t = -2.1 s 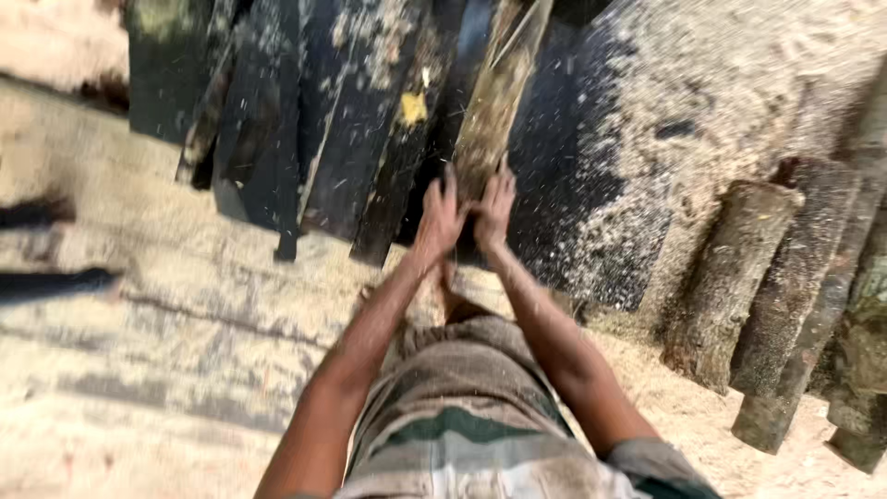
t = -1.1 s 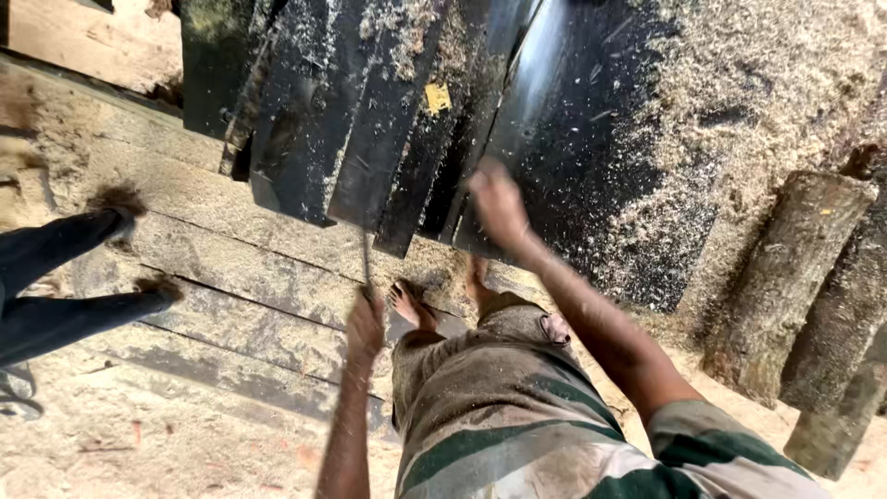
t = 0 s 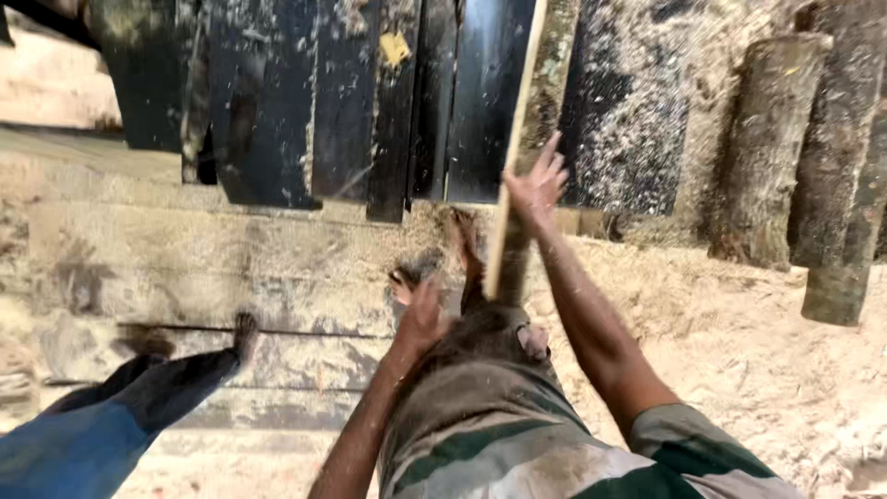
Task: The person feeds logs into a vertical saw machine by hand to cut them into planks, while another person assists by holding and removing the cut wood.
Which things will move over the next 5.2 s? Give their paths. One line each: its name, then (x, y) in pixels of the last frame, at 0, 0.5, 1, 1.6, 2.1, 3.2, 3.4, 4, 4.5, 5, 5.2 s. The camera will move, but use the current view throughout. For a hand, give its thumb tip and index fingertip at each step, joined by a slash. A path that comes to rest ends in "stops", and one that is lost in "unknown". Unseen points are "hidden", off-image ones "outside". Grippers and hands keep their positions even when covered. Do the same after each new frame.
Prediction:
narrow sawn wood slab with bark: (534, 141) (457, 136) (431, 66) (411, 10) hidden hidden hidden hidden hidden hidden hidden
short log with rough light-brown bark: (768, 150) (768, 150) (768, 150) (768, 150) (768, 150) (685, 40) (659, 43) (596, 151) (533, 156) (543, 95) (550, 53)
left hand: (451, 318)/(437, 280) (436, 303)/(430, 265) (408, 195)/(412, 158) (417, 155)/(399, 123) (405, 314)/(385, 299) (636, 166)/(600, 159) (619, 150)/(581, 165) (582, 282)/(514, 232) (534, 268)/(464, 233) (540, 210)/(469, 173) (538, 192)/(469, 154)
right hand: (506, 175)/(562, 137) (431, 159)/(484, 133) (430, 171)/(453, 133) (458, 114)/(487, 69) (666, 238)/(702, 233) (625, 125)/(670, 90) (614, 144)/(655, 110) (558, 253)/(603, 206) (509, 234)/(551, 191) (506, 176)/(556, 118) (517, 152)/(553, 104)

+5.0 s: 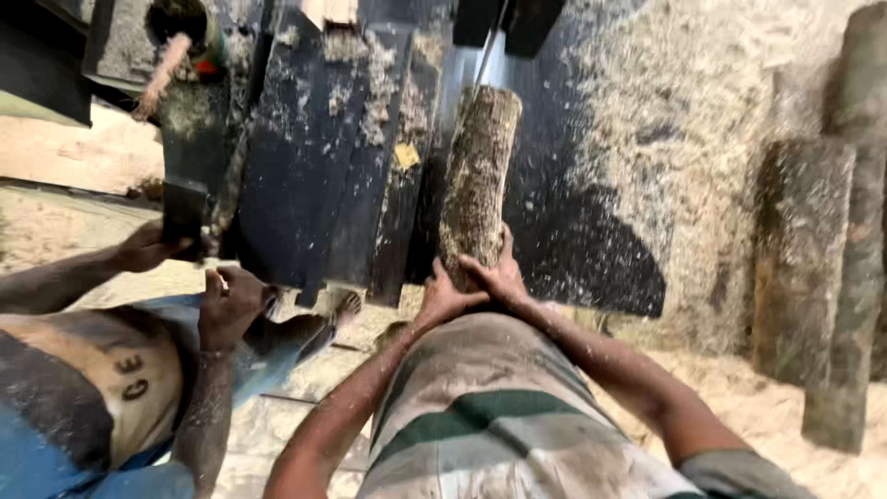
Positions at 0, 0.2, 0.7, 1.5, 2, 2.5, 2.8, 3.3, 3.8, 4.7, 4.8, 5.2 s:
short log with rough light-brown bark: (480, 187) (487, 155) (479, 100) (442, 66) (427, 58) outside outside (511, 221) (459, 295) (466, 138) (469, 136) (461, 129)
left hand: (489, 284)/(431, 241) (490, 267)/(433, 224) (494, 202)/(436, 162) (486, 154)/(436, 176) (476, 144)/(439, 151) (419, 276)/(415, 280) (412, 292)/(408, 295) (525, 305)/(489, 274) (459, 327)/(446, 312) (467, 212)/(431, 189) (470, 199)/(432, 178) (469, 209)/(423, 197)
right hand: (458, 249)/(509, 204) (469, 229)/(508, 191) (469, 163)/(516, 129) (497, 139)/(487, 159) (505, 84)/(500, 115) outside (631, 140)/(697, 132) (537, 227)/(547, 224) (476, 306)/(514, 289) (471, 174)/(506, 166) (474, 162)/(509, 155) (479, 198)/(492, 189)

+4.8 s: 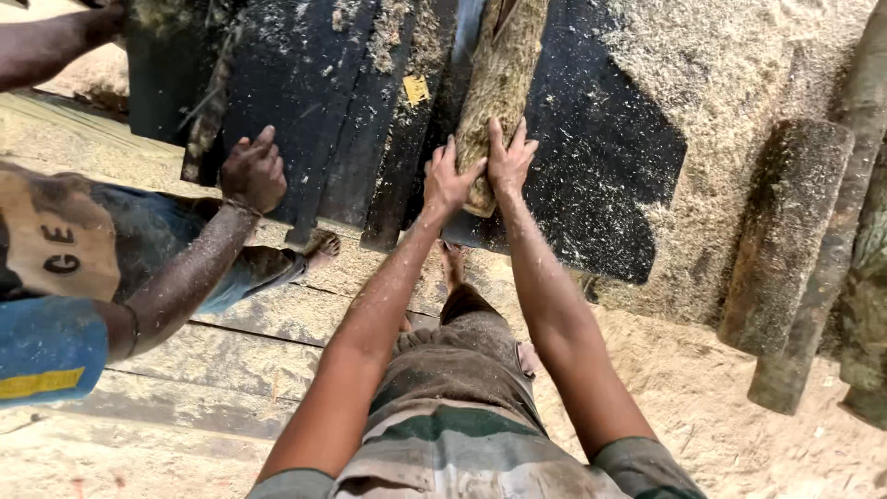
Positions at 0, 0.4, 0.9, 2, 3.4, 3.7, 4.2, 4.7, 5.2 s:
short log with rough light-brown bark: (499, 94) (493, 85) (496, 37) (558, 53) (444, 141) (444, 110) (431, 55) (445, 18) hidden
left hand: (484, 163)/(444, 135) (483, 173)/(434, 156) (494, 107)/(442, 95) (409, 341)/(403, 330) (392, 239)/(399, 207) (401, 226)/(400, 185) (389, 141)/(393, 100) (421, 175)/(404, 147) (371, 348)/(356, 331)
right hand: (491, 123)/(526, 118) (494, 162)/(506, 154) (508, 93)/(520, 93) (431, 297)/(419, 266) (400, 193)/(465, 185) (404, 171)/(457, 168) (456, 161)/(475, 137) (504, 224)/(535, 186) (653, 304)/(684, 306)

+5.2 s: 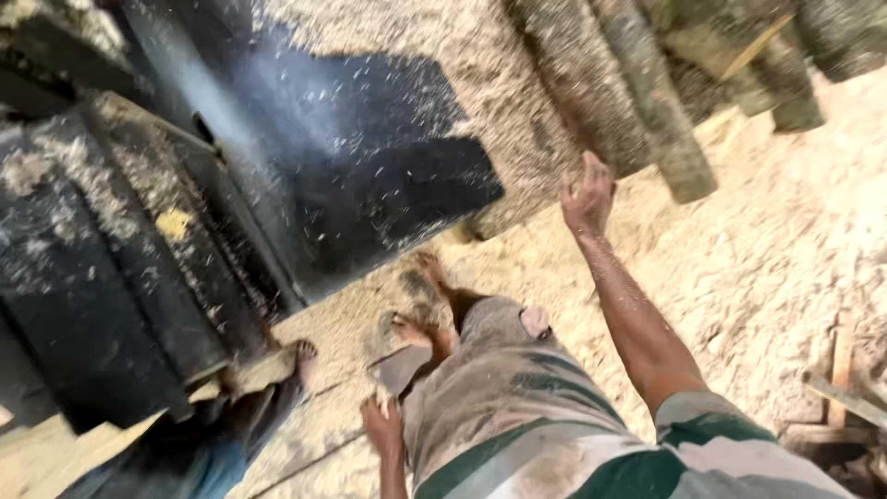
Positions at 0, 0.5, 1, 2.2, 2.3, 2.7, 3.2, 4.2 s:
short log with dark reddish-brown bark: (582, 83) (584, 30) (520, 42) (434, 144) (431, 177) (403, 198) (370, 153) (327, 91)
left hand: (391, 390)/(373, 387) (400, 353)/(383, 354) (478, 217)/(457, 201) (497, 249)/(452, 243) (499, 282)/(468, 264) (473, 292)/(424, 293) (450, 251)/(418, 246) (397, 162)/(346, 189)
right hand: (564, 168)/(589, 147) (600, 36)/(626, 32) (493, 100)/(506, 52) (461, 232)/(486, 182) (466, 265)/(486, 216) (434, 277)/(446, 219) (416, 235)/(431, 179) (358, 142)/(371, 106)

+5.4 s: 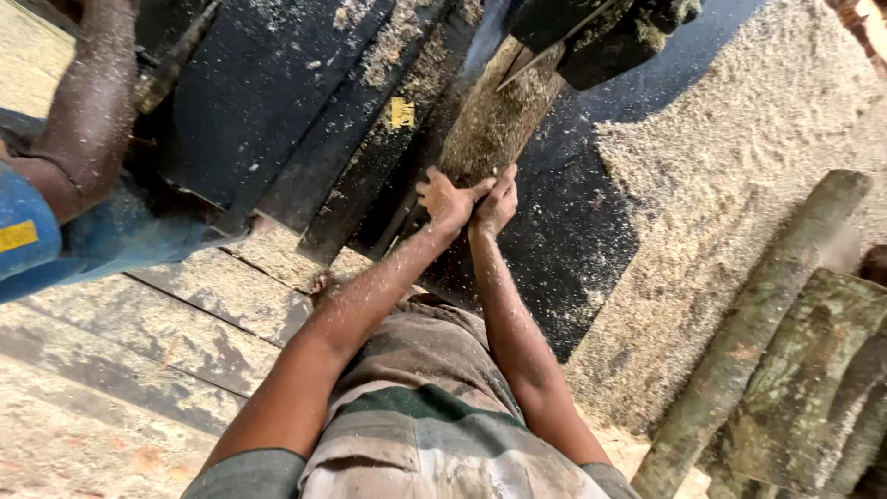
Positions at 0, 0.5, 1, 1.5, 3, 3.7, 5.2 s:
short log with dark reddish-brown bark: (502, 118) (520, 93) (576, 87) (576, 87) (445, 276) (479, 187) (518, 83)
left hand: (495, 187)/(429, 172) (467, 208)/(436, 192) (399, 267)/(388, 255) (393, 366)/(385, 352) (392, 388)/(369, 310) (432, 292)/(405, 221) (402, 255)/(389, 228)
right hand: (516, 172)/(497, 176) (547, 113)/(532, 126) (601, 104)/(591, 109) (592, 310)/(591, 301) (397, 340)/(455, 325) (441, 238)/(501, 234) (549, 71)/(555, 80)

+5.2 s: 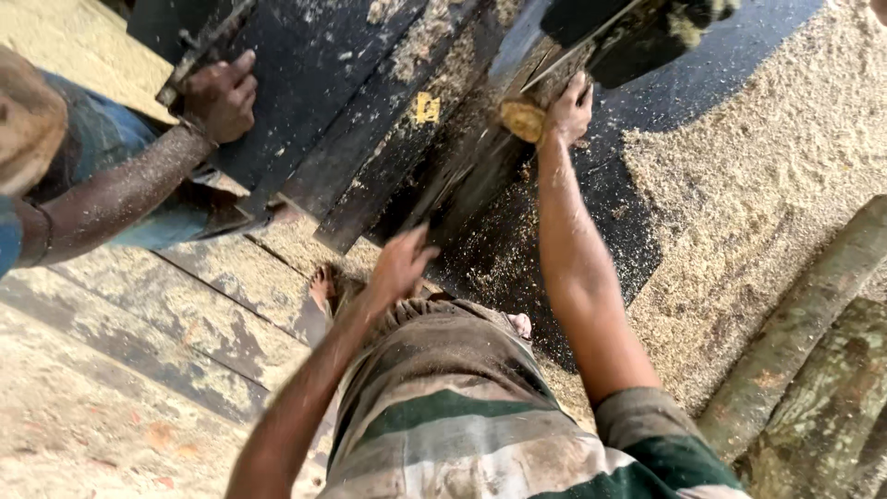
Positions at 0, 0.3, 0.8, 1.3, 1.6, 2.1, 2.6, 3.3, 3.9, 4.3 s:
short log with dark reddish-brown bark: (552, 86) (560, 96) (576, 115) (469, 287) (422, 293) (428, 257) (441, 221) (439, 187) (458, 131) (473, 132)
left hand: (436, 247)/(423, 222) (382, 305)/(368, 286) (363, 347)/(359, 324) (348, 428)/(345, 370) (347, 412)/(334, 357) (332, 353)/(351, 321) (349, 317)/(362, 282) (359, 282)/(365, 251) (396, 199)/(407, 163) (445, 152)/(439, 111)
right hand: (583, 75)/(587, 84) (605, 91)/(618, 93) (554, 252)/(568, 244) (424, 309)/(501, 305) (374, 307)/(457, 307) (389, 261)/(465, 263) (414, 244)/(471, 243) (422, 265)/(434, 253) (470, 183)/(467, 178) (514, 293)/(513, 277)

